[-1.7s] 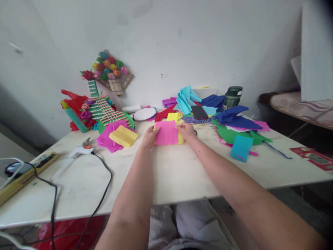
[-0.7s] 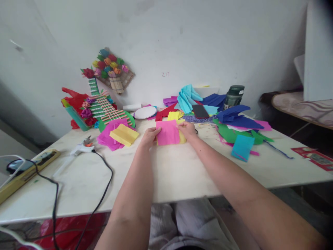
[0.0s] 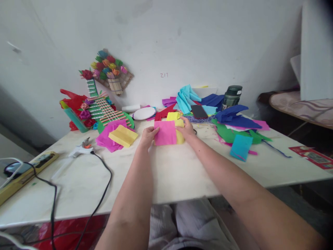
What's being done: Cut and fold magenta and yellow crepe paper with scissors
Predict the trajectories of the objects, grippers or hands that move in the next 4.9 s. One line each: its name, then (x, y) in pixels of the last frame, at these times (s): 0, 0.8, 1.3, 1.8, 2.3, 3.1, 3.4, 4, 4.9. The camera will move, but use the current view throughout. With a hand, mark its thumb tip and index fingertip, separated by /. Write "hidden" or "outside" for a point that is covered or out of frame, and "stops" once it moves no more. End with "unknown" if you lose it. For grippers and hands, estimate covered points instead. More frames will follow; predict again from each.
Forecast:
left hand: (161, 128)/(159, 132) (160, 127)/(159, 130) (158, 126)/(156, 129) (158, 126)/(157, 128) (156, 124)/(155, 129) (158, 125)/(157, 128) (158, 124)/(156, 129) (159, 123)/(158, 127) (162, 131)/(160, 135)
right hand: (175, 127)/(179, 117) (172, 129)/(173, 126) (171, 130)/(172, 128) unknown

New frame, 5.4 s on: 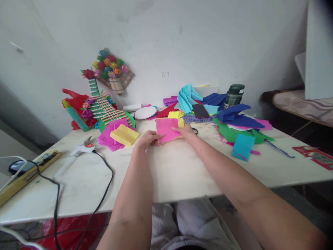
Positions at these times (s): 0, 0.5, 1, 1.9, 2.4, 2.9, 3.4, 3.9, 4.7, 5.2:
left hand: (164, 136)/(159, 139) (163, 134)/(162, 136) (161, 130)/(161, 133) (159, 127)/(159, 131) (159, 126)/(156, 131) (163, 130)/(162, 132) (164, 134)/(161, 137) (164, 134)/(160, 137) (163, 128)/(163, 130) (161, 127)/(162, 130)

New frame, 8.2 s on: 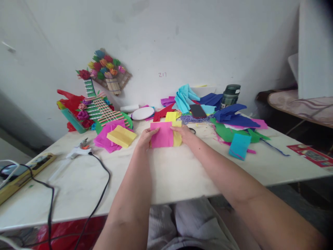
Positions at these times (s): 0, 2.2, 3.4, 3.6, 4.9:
right hand: (170, 126)/(171, 125) (162, 136)/(158, 133) (163, 139)/(164, 132) (164, 140)/(166, 132) (168, 131)/(165, 125)

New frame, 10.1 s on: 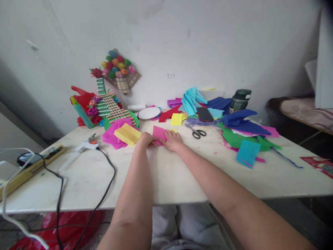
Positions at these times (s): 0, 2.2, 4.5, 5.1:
left hand: (158, 140)/(155, 140) (158, 133)/(158, 136) (165, 140)/(162, 134) (163, 141)/(162, 133)

